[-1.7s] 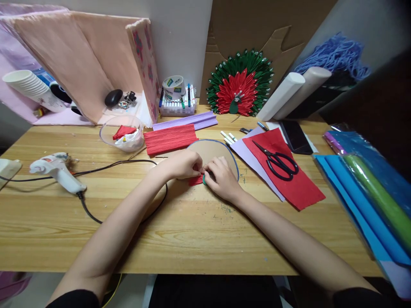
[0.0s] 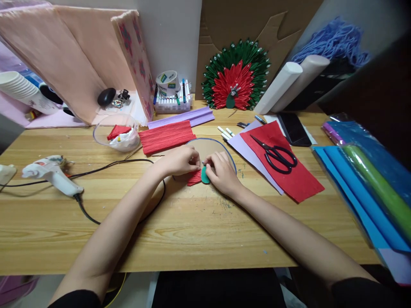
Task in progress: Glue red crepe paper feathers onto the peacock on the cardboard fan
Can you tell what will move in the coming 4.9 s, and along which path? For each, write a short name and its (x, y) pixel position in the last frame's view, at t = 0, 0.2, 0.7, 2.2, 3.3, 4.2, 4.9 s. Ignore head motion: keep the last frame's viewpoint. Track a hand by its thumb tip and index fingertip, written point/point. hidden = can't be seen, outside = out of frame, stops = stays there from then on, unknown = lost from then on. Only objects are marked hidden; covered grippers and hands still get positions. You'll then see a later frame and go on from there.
right hand: (209, 165)/(205, 166) (208, 166)/(205, 166) (210, 165)/(206, 165) (208, 165)/(206, 165) (206, 170)/(200, 174) (202, 175)/(201, 173) (202, 172)/(202, 173)

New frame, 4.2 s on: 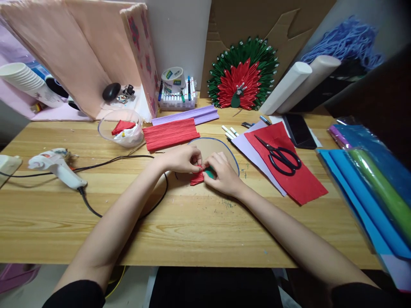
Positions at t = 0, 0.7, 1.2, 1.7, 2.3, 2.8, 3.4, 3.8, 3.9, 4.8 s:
left hand: (200, 169)/(199, 166) (195, 165)/(199, 165) (198, 167)/(196, 169) (194, 169)/(197, 169) (194, 170)/(196, 172) (196, 173)/(195, 172) (189, 169)/(190, 167) (195, 173)/(197, 173) (194, 173)/(197, 172) (198, 167)/(198, 166)

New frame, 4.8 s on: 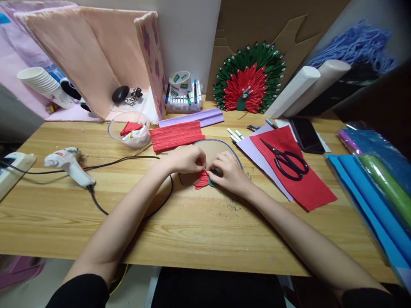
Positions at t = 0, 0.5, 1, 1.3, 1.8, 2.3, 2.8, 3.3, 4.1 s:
cardboard fan with peacock: (211, 160) (211, 160) (211, 160) (211, 160) (211, 160) (211, 160) (218, 151) (255, 113) (228, 133)
left hand: (203, 168)/(204, 168) (202, 169)/(203, 169) (202, 173)/(203, 173) (202, 173)/(205, 172) (196, 169)/(197, 169) (194, 156)/(193, 156) (200, 143)/(195, 145) (174, 107)/(178, 117) (208, 135)/(200, 130)
right hand: (209, 172)/(208, 173) (211, 173)/(209, 172) (211, 173)/(209, 174) (211, 174)/(209, 174) (210, 174)/(209, 174) (225, 160)/(223, 158) (235, 165)/(239, 155) (273, 139)/(272, 147) (249, 149)/(250, 158)

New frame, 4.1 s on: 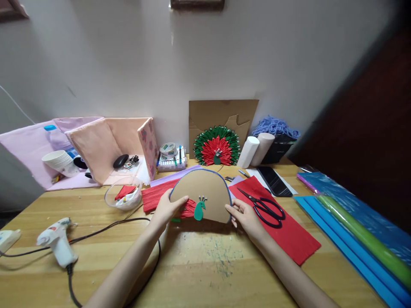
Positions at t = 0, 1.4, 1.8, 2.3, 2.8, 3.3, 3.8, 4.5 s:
cardboard fan with peacock: (202, 196) (206, 201) (206, 201) (207, 203) (211, 202) (221, 197) (200, 203) (200, 203)
creased red crepe paper sheet: (158, 196) (158, 196) (158, 196) (158, 196) (158, 196) (170, 192) (177, 189) (254, 209)
left hand: (190, 196)/(186, 190) (190, 202)/(186, 209) (190, 204)/(190, 205) (191, 206)/(190, 207) (194, 207)/(192, 213) (170, 202)/(168, 198) (181, 189)/(178, 181) (236, 198)/(234, 199)
right hand: (225, 205)/(230, 212) (226, 203)/(229, 207) (226, 204)/(230, 208) (228, 204)/(229, 209) (232, 199)/(232, 201) (243, 194)/(243, 198) (225, 206)/(224, 195) (257, 198)/(256, 196)

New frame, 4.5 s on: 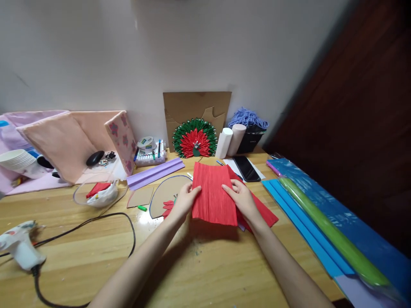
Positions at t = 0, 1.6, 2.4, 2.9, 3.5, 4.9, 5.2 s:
creased red crepe paper sheet: (214, 194) (219, 191) (211, 180) (201, 163) (217, 167) (217, 171) (218, 174)
black scissors: hidden hidden hidden (233, 185) (224, 194) stops
left hand: (204, 186)/(204, 187) (218, 191)/(216, 199) (200, 177)/(199, 180) (189, 164)/(191, 169) (206, 167)/(206, 175) (210, 169)/(208, 176) (213, 171)/(211, 177)
right hand: (223, 185)/(224, 184) (223, 186)/(227, 190) (233, 182)/(226, 187) (230, 192)/(234, 191) (227, 185)/(214, 198) (221, 191)/(216, 201) (221, 189)/(218, 199)

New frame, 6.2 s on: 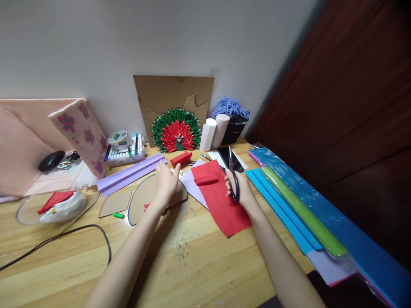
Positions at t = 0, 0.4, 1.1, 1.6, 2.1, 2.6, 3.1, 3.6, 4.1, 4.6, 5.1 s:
black scissors: (232, 176) (232, 189) stops
short red crepe paper strip: (207, 180) (210, 180) (203, 199) (195, 199) (193, 198) (193, 205) (191, 213) (190, 211) (190, 202) (193, 206) (192, 196)
left hand: (180, 164)/(173, 160) (202, 182)/(204, 181) (196, 196)/(197, 198) (192, 195)/(190, 206) (185, 186)/(179, 202) (188, 191)/(188, 201) (195, 196)/(191, 206) (193, 197)/(196, 204) (186, 194)/(188, 199) (190, 193)/(193, 194) (186, 184)/(202, 204)
right hand: (225, 170)/(226, 180) (228, 188)/(233, 187) (208, 196)/(206, 194) (201, 193)/(202, 193) (206, 193)/(207, 193) (201, 195)/(201, 188) (203, 200)/(196, 198) (198, 199)/(198, 198) (205, 195)/(206, 195) (204, 195)/(201, 194) (207, 202)/(196, 199)

